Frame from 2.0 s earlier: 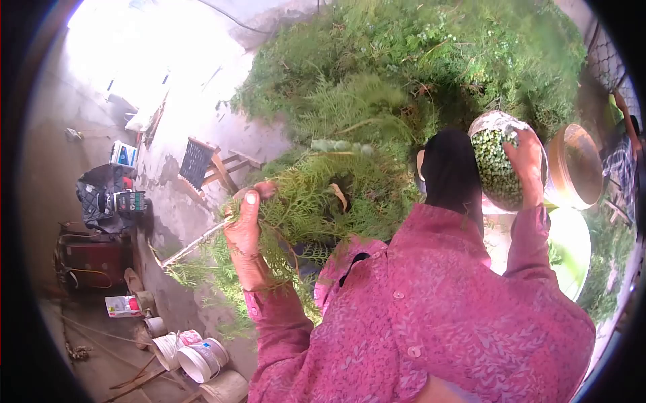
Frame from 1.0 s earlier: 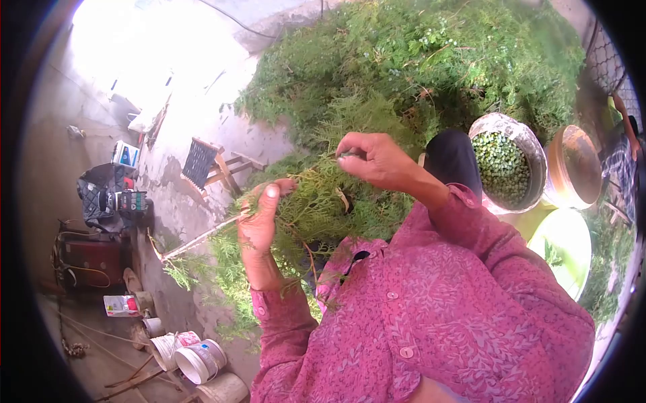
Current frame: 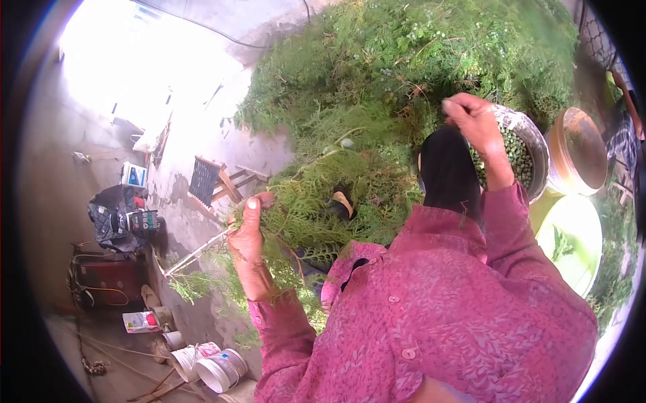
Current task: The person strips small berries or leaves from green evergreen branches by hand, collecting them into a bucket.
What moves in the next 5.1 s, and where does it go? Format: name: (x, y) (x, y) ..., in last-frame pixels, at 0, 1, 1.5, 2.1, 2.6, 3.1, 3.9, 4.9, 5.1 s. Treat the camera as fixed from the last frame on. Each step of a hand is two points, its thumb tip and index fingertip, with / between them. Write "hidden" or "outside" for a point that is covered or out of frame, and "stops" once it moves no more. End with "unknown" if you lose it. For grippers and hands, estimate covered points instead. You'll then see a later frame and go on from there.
long evergreen branch with pale stem: (278, 204) (284, 209) (255, 216) (227, 219) (224, 236) hidden hidden hidden hidden
evergreen sprig with green berries: hidden hidden hidden hidden hidden hidden (370, 128) (309, 95) (305, 103)
left hand: (254, 195)/(265, 191) (276, 206)/(284, 202) (202, 225)/(222, 221) (240, 277)/(232, 272) (207, 275)/(206, 265) (225, 310)/(242, 300) (295, 117)/(305, 116) (307, 105)/(321, 107) (288, 112)/(298, 110)
right hand: (446, 104)/(444, 109) (347, 166)/(346, 169) (426, 102)/(431, 109) (488, 141)/(491, 137) (491, 146)/(494, 142) (489, 138)/(493, 132) (388, 127)/(389, 125) (331, 84)/(325, 84) (315, 106)/(310, 109)

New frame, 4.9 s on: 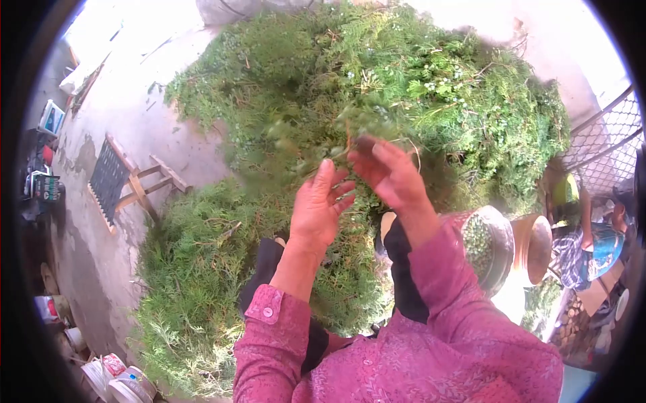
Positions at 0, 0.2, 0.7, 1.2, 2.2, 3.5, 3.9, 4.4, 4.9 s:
evergreen sprig with green berries: (328, 141) (315, 153) (296, 142) (317, 145) (297, 154) (285, 162) (281, 164) (250, 157) (284, 147)
left hand: (323, 162)/(338, 169) (277, 153)/(293, 153) (309, 145)/(314, 145) (337, 156)/(336, 162) (318, 166)/(318, 170) (292, 182)/(284, 174) (278, 178)/(273, 171) (257, 169)/(251, 170) (275, 172)/(271, 169)
right hand: (378, 146)/(364, 137) (342, 176)/(326, 171) (354, 154)/(356, 134) (351, 169)/(349, 153) (357, 127)/(351, 128) (341, 146)/(335, 155) (307, 196)/(304, 188) (322, 190)/(313, 187) (322, 156)/(324, 162)

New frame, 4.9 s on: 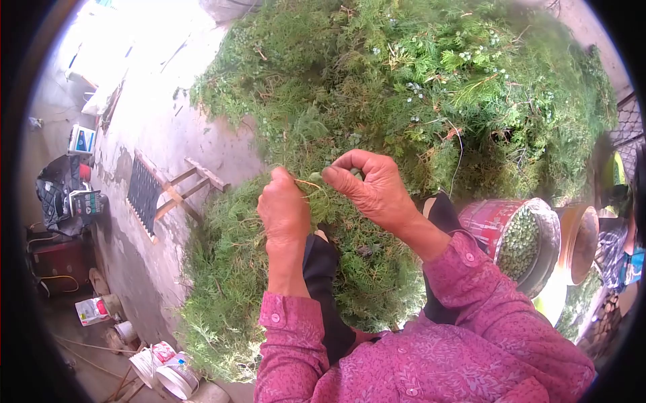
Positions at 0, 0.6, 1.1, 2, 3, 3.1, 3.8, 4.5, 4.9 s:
evergreen sprig with green berries: (291, 163) (253, 171) (249, 177) (278, 158) (274, 155) (277, 156) (278, 159) (257, 157) (250, 164)
left hand: (289, 185)/(284, 183) (245, 166)/(253, 173) (240, 167)/(247, 174) (290, 163)/(294, 163) (288, 164)/(293, 173) (293, 164)/(295, 174) (293, 166)/(295, 180) (264, 162)/(276, 179) (260, 165)/(267, 172)
right hand: (325, 177)/(333, 179) (334, 179)/(328, 187) (298, 219)/(295, 197) (311, 186)/(306, 185) (317, 177)/(308, 186) (315, 182)/(309, 190) (313, 195)/(316, 193) (329, 173)/(328, 176) (305, 201)/(310, 207)

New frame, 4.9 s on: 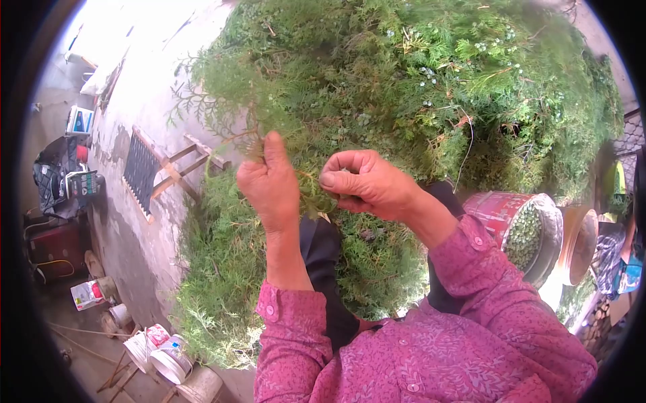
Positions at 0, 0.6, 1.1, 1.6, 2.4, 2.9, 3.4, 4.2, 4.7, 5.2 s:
evergreen sprig with green berries: (262, 133) (272, 152) (287, 145) (298, 214) outside outside outside outside outside outside
left hand: (274, 135)/(279, 144) (259, 130)/(271, 147) (280, 127)/(290, 145) (273, 198)/(287, 216) outside outside (378, 402)/outside outside outside outside
right hand: (325, 174)/(327, 182) (348, 167)/(341, 171) (324, 200)/(322, 195) (496, 225)/(487, 212) (514, 350)/(511, 347) outside outside/(413, 396) outside outside/(407, 402) outside/(416, 401)

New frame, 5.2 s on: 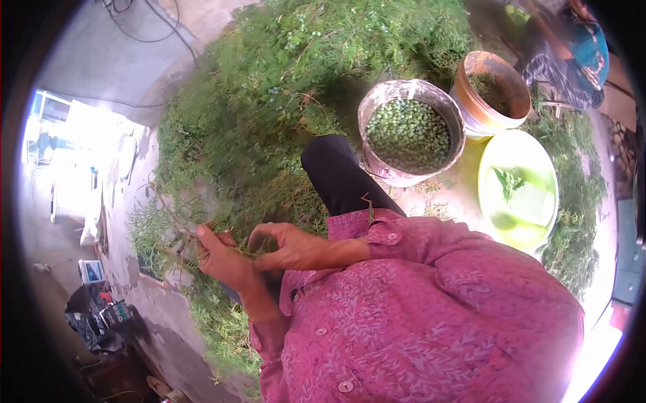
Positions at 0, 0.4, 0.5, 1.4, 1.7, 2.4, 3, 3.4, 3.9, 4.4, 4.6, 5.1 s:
forked yellow-green evergreen sprig with berries: hidden hidden hidden hidden hidden hidden (209, 164) (197, 171) (201, 156) (198, 157) (196, 160) (195, 180)
left hand: (199, 227)/(215, 228) (202, 222)/(221, 230) (197, 223)/(217, 232) (204, 300)/(196, 302) (212, 220)/(203, 217) (226, 177)/(219, 174) (224, 162)/(218, 155) (191, 166)/(196, 169) (199, 155)/(203, 157) (189, 157)/(193, 157) (189, 160)/(193, 158) (172, 178)/(178, 177)
right hand: (257, 263)/(251, 249) (265, 257)/(257, 248) (267, 258)/(263, 251) (383, 141)/(386, 128) (340, 129)/(341, 115) (288, 132)/(291, 124) (211, 145)/(217, 147) (217, 134)/(219, 132) (207, 141)/(212, 142) (207, 149)/(209, 145) (206, 152)/(208, 147) (208, 155)/(207, 155)

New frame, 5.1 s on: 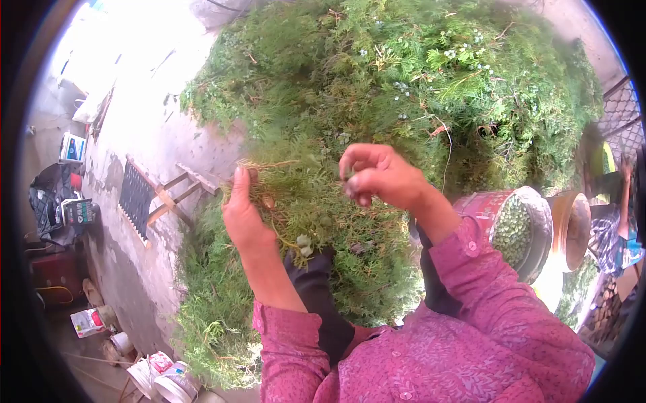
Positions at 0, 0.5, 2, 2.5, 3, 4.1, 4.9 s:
forked yellow-green evergreen sprig with berries: (288, 193) (299, 190) (310, 193) (290, 191) (303, 194) (305, 195) (279, 199)
left hand: (241, 167)/(252, 166) (253, 168)/(269, 164) (270, 166)/(281, 163) (237, 171)/(252, 168) (247, 169)/(260, 171) (252, 170)/(268, 169) (221, 184)/(235, 180)
right hand: (351, 182)/(347, 179) (330, 175)/(324, 174) (325, 198)/(310, 179) (335, 200)/(321, 190) (339, 161)/(324, 152) (335, 161)/(324, 161) (351, 151)/(348, 153)

